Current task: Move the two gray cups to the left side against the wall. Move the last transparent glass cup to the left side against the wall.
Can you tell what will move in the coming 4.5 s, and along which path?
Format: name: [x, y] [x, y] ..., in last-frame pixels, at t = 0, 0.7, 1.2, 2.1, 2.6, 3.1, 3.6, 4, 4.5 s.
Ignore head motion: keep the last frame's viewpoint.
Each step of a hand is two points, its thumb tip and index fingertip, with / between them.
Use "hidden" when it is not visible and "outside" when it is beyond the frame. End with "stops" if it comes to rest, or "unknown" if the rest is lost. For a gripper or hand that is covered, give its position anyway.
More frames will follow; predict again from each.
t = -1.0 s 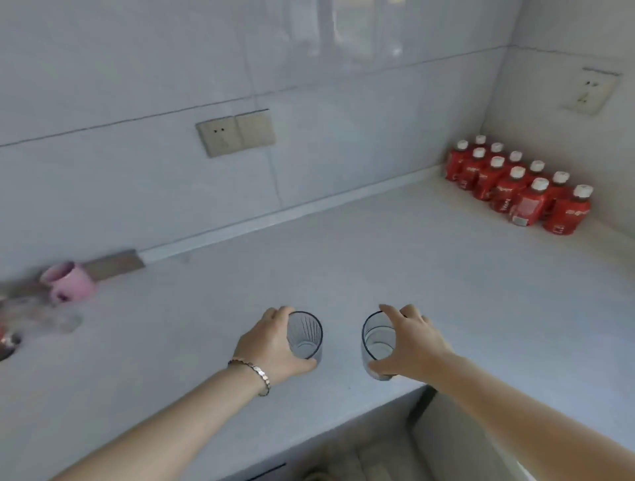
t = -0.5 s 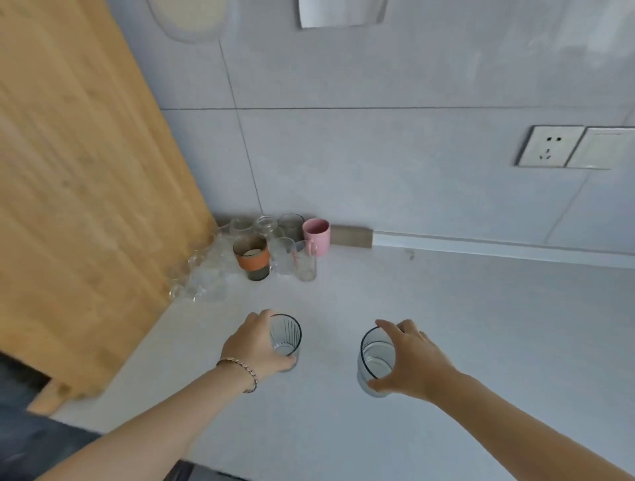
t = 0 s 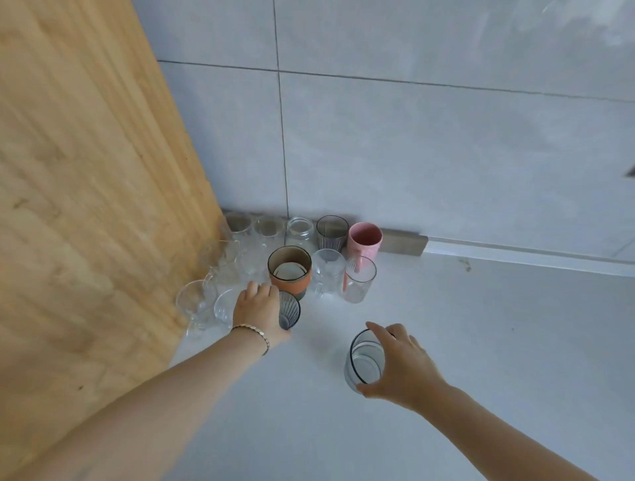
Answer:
smooth gray glass cup: [365, 361] [316, 306] [316, 311] stops
transparent glass cup: hidden hidden hidden hidden hidden hidden outside [533, 456] [378, 328]
left hand: [293, 324]/[274, 292] [285, 345]/[263, 303] [458, 392]/[455, 391] outside outside outside outside [383, 445]/[369, 431] [289, 381]/[278, 374]
right hand: [354, 385]/[364, 315] [297, 326]/[330, 273] [518, 432]/[515, 413] unknown

